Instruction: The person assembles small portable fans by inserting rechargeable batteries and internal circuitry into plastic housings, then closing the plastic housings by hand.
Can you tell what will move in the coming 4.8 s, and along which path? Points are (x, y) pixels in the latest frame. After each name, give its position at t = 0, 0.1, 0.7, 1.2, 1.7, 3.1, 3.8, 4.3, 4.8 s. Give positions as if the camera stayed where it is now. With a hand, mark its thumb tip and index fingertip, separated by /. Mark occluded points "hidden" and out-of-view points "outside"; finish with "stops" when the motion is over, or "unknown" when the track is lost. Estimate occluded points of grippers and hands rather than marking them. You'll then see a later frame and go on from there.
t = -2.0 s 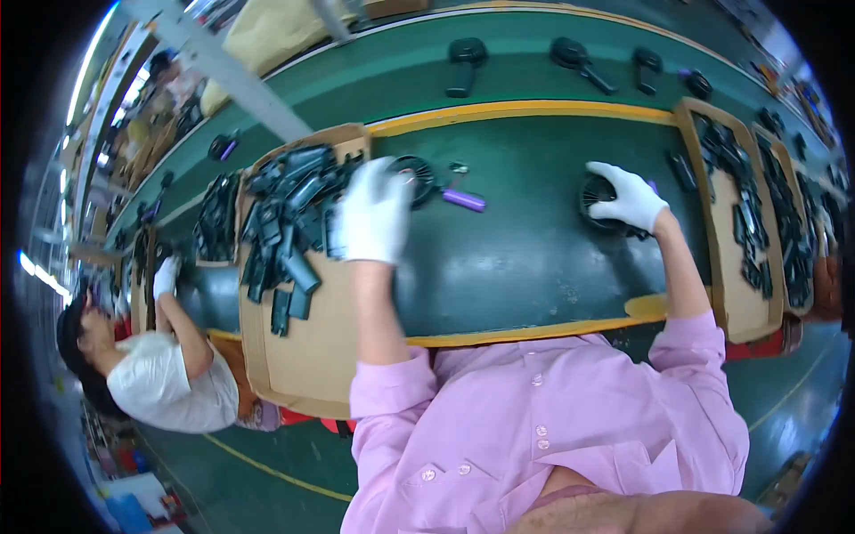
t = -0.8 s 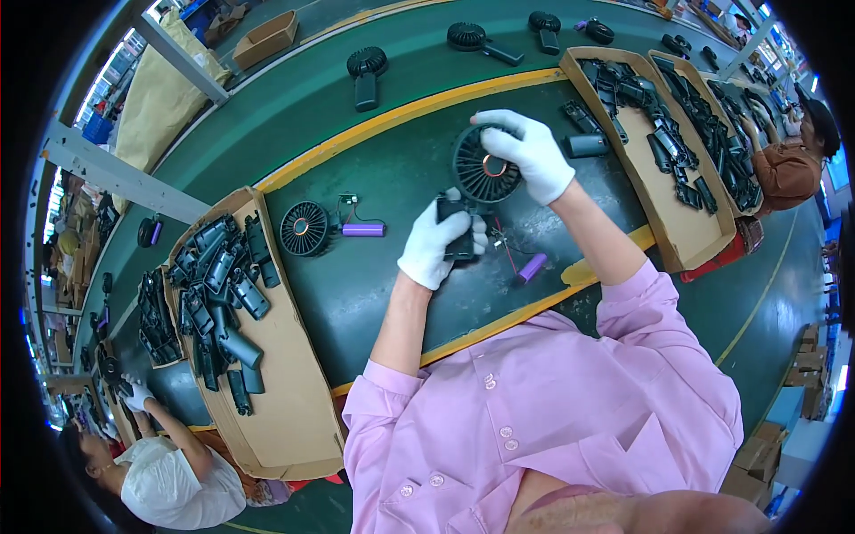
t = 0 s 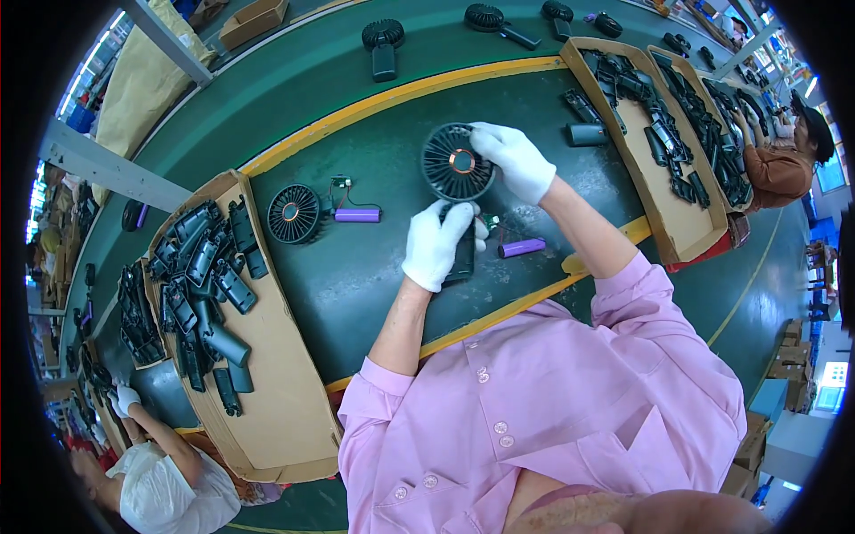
round dark green fan head: (458, 162) (424, 152) (403, 156) (387, 158) (424, 157) (439, 169) (438, 166) stops
dark green handle housing: (458, 247) (447, 242) (436, 235) (434, 230) (439, 242) (460, 240) stops
purple cylindrical battery: (522, 247) (500, 237) hidden hidden (481, 226) (469, 214) (475, 214) hidden hidden
left hand: (464, 204)/(473, 209) (439, 194)/(454, 199) (419, 189)/(437, 193) (408, 189)/(430, 188) (436, 193)/(453, 201) (437, 189)/(470, 208) (470, 225)/(474, 211) (469, 229)/(461, 212) (453, 198)/(467, 192)
right hand: (465, 145)/(455, 141) (471, 182)/(458, 161) (463, 215)/(469, 206) (472, 232)/(458, 221) (485, 220)/(458, 221) (478, 209)/(464, 193) (479, 213)/(455, 200) (472, 227)/(456, 212) (476, 215)/(441, 178)

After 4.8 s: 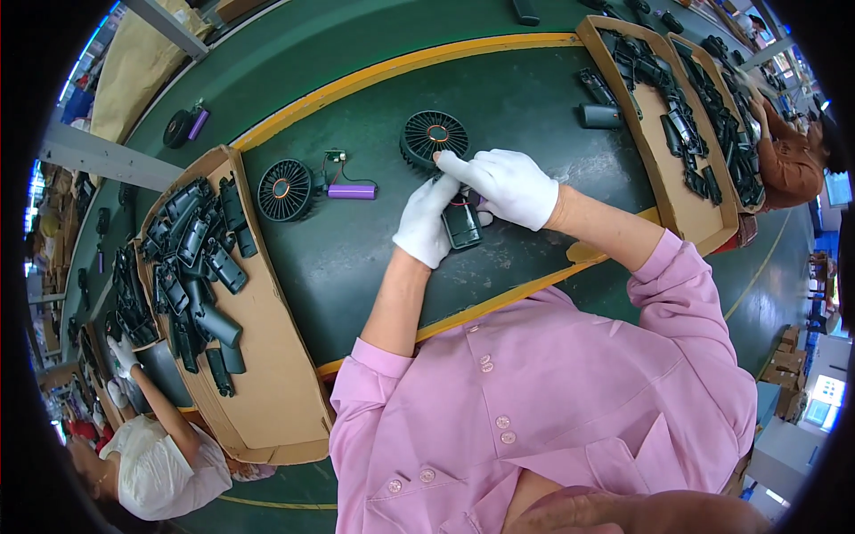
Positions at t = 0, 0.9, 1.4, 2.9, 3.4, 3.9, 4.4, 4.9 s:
round dark green fan head: (434, 140) (416, 140) (416, 142) (413, 141) (423, 142) (414, 139) (416, 141) (407, 139)
dark green handle cover: (600, 116) (600, 116) (600, 116) (600, 116) (588, 110) (480, 127) (464, 160) (463, 170)
left hand: (454, 175)/(470, 168) (444, 170)/(455, 170) (445, 170)/(452, 174) (432, 173)/(445, 169) (440, 178)/(456, 179) (434, 170)/(453, 169) (436, 168)/(459, 167) (413, 166)/(444, 161)
right hand: (478, 193)/(443, 153) (466, 243)/(456, 209) (480, 239)/(485, 211) (473, 207)/(455, 198) (598, 122)/(586, 100) (466, 159)/(467, 127) (487, 148)/(474, 142) (473, 201)/(461, 179)

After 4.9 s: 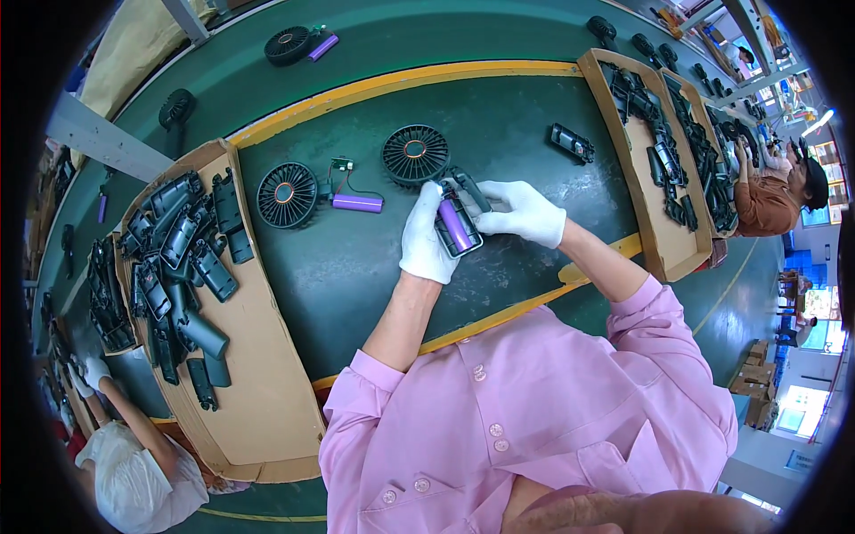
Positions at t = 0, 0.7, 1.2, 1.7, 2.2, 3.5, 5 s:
round dark green fan head: (415, 155) (434, 155) (445, 154) (450, 161) (434, 162) (348, 184) (365, 153)
dark green handle housing: (454, 224) (466, 219) (475, 220) (486, 228) (472, 227) (413, 217) (418, 204)
dark green handle cover: (470, 191) (466, 212) (468, 210) (484, 221) (468, 219) (423, 213) (423, 199)
left hand: (420, 182)/(450, 180) (410, 183)/(468, 179) (488, 210)/(477, 190) (513, 232)/(475, 194) (494, 220)/(462, 195) (423, 213)/(418, 187) (434, 192)/(422, 168)
right hand: (478, 222)/(464, 199) (473, 241)/(464, 177) (488, 255)/(478, 186) (513, 264)/(490, 189) (490, 271)/(471, 192) (432, 245)/(433, 219) (439, 227)/(438, 224)

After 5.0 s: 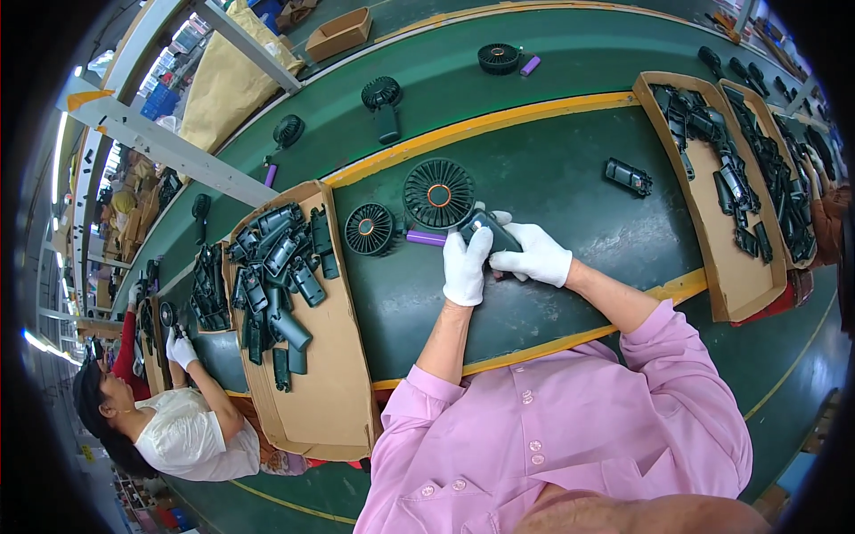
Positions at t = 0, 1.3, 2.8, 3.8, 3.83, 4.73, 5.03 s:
round dark green fan head: (440, 195) (564, 58) stops
dark green handle housing: (492, 240) (582, 80) stops
dark green handle cover: (492, 236) (582, 79) stops
round dark green fan head: (498, 57) (515, 60) (518, 233) (550, 173) (549, 174) (484, 186) (473, 187)
dark green handle housing: hidden hidden (300, 262) (525, 244) (529, 247) (496, 261) (494, 261)
purple cylindrical battery: (530, 65) hidden hidden (559, 291) (559, 292) (533, 277) (555, 266)
left hand: (486, 230)/(481, 209) (525, 226)/(519, 211) (321, 260)/(300, 278) (538, 236)/(536, 221) (540, 239)/(539, 223) (497, 220)/(508, 222) (490, 220)/(502, 221)
right hand: (492, 262)/(494, 259) (521, 71)/(528, 44) (524, 212)/(508, 189) (548, 159)/(535, 152) (545, 161)/(533, 155) (518, 223)/(516, 247) (519, 236)/(527, 245)

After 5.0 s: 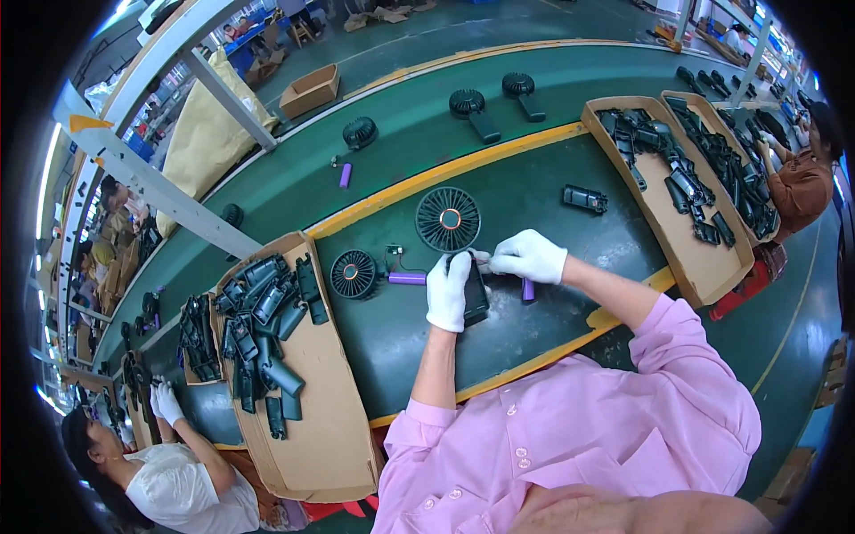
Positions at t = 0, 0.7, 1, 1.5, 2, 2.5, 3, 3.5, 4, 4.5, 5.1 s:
round dark green fan head: (448, 219) (418, 217) (455, 226) (479, 231) (476, 234) (472, 232) (476, 234) (481, 234) (482, 234) (479, 233) (455, 234)
dark green handle housing: (472, 291) (462, 279) (476, 293) (491, 298) (494, 296) (492, 294) (495, 294) (499, 295) (502, 298) (497, 296) (488, 291)
purple cylindrical battery: (528, 286) (518, 295) hidden hidden hidden hidden hidden hidden hidden hidden (493, 285)
left hand: (464, 253)/(474, 254) (438, 242)/(455, 245) (462, 249)/(477, 258) (481, 252)/(501, 263) (476, 251)/(502, 267) (467, 248)/(498, 266) (471, 248)/(499, 265) (497, 261)/(506, 269) (509, 288)/(507, 272) (490, 261)/(504, 255) (475, 256)/(485, 259)
right hand: (491, 266)/(500, 273) (508, 280)/(500, 277) (504, 278)/(491, 269) (497, 284)/(486, 270) (503, 267)/(495, 257) (501, 267)/(492, 256) (500, 265)/(493, 255) (510, 279)/(496, 268) (510, 286)/(492, 270) (506, 275)/(481, 246) (507, 300)/(497, 279)

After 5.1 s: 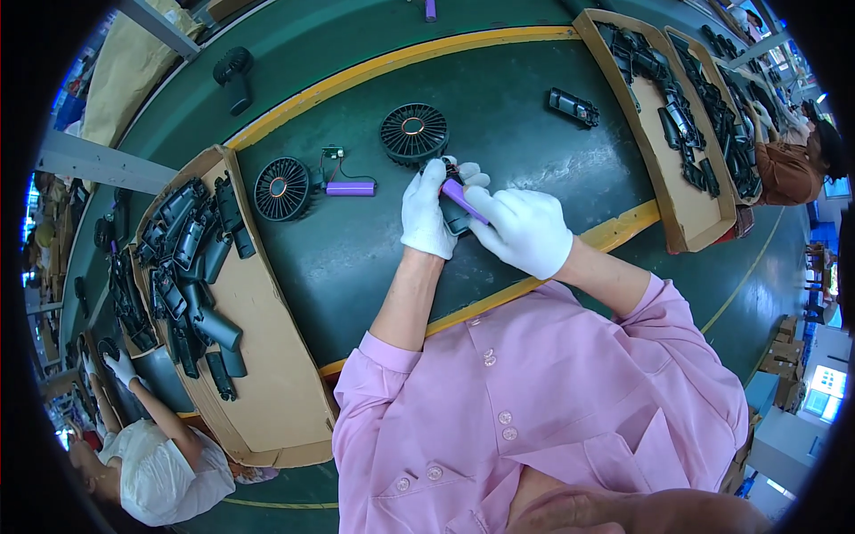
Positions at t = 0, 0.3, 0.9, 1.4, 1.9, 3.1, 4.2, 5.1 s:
purple cylindrical battery: (464, 200) (460, 204) (467, 211) (467, 214) (464, 219) (461, 212) (458, 202) (458, 200)
dark green handle cover: (572, 108) (572, 108) (572, 108) (572, 108) (572, 108) (572, 108) (475, 157) (470, 172)
right hand: (480, 219)/(469, 193) (466, 219)/(462, 199) (478, 231)/(476, 198) (478, 228)/(485, 203) (485, 229)/(475, 209) (473, 206)/(474, 188) (504, 153)/(491, 137) (481, 172)/(462, 149)

